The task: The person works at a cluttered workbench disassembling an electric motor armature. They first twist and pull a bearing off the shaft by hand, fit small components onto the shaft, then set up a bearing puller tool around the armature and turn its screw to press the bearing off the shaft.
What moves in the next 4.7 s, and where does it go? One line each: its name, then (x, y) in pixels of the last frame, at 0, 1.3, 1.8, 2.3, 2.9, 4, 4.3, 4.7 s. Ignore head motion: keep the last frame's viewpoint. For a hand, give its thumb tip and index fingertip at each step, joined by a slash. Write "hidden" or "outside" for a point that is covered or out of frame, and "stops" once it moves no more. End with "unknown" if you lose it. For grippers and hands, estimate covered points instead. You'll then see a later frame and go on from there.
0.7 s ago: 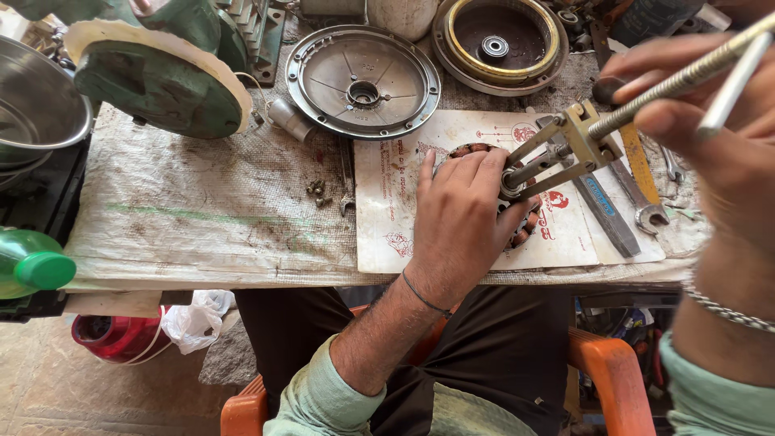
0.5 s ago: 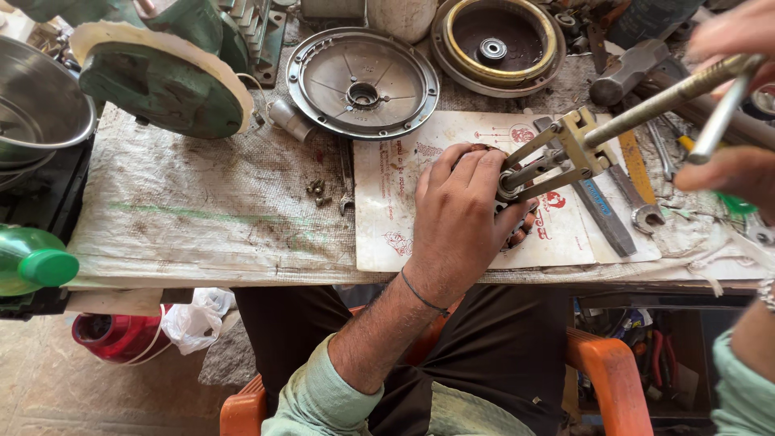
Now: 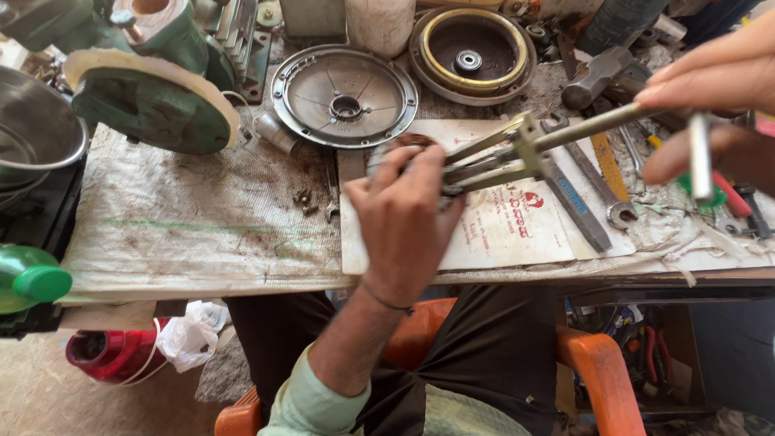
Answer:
bearing puller with threaded screw: (533, 147) (548, 169) (552, 171) (564, 181) (537, 173) (567, 191) (586, 194) (586, 192)
copper-wound motor armature: (408, 173) (433, 154) (438, 148) (449, 148) (439, 139) (457, 153) (462, 157) (452, 160)
left hand: (469, 185)/(442, 144) (480, 196)/(484, 140) (479, 197)/(486, 141) (490, 201)/(496, 149) (484, 183)/(487, 130) (498, 191)/(506, 160) (509, 202)/(508, 173) (500, 217)/(513, 162)
right hand: (656, 173)/(651, 97) (672, 176)/(685, 139) (691, 138)/(694, 91) (702, 182)/(703, 135) (640, 174)/(630, 132) (655, 209)/(674, 150) (671, 224)/(681, 161) (693, 245)/(705, 112)

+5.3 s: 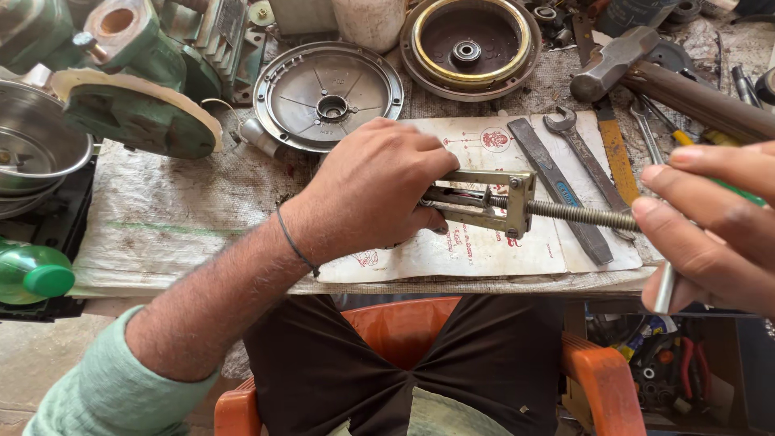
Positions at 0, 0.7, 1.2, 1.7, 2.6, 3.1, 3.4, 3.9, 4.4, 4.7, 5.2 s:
bearing puller with threaded screw: (518, 205) (529, 207) (544, 192) (540, 189) (524, 164) (527, 167) (526, 186) (534, 199) (528, 175) (528, 191) (525, 197)
copper-wound motor armature: (381, 183) (392, 184) (400, 192) (401, 209) (383, 156) (388, 155) (385, 158) (394, 163) (386, 153) (385, 158) (403, 135)
left hand: (439, 232)/(436, 181) (452, 224)/(451, 180) (472, 228)/(460, 183) (472, 230)/(486, 165) (467, 194)/(459, 155) (473, 190)/(467, 153) (472, 194)/(473, 161) (462, 199)/(474, 178) (473, 203)/(471, 159) (474, 213)/(463, 178) (476, 170)/(482, 160)
right hand: (638, 292)/(647, 205) (647, 310)/(655, 209) (692, 226)/(647, 178) (675, 260)/(652, 163) (622, 239)/(644, 144) (636, 235)/(660, 163) (634, 258)/(650, 189) (680, 249)/(644, 205) (681, 217)/(651, 160) (658, 266)/(653, 185) (591, 313)/(659, 217)

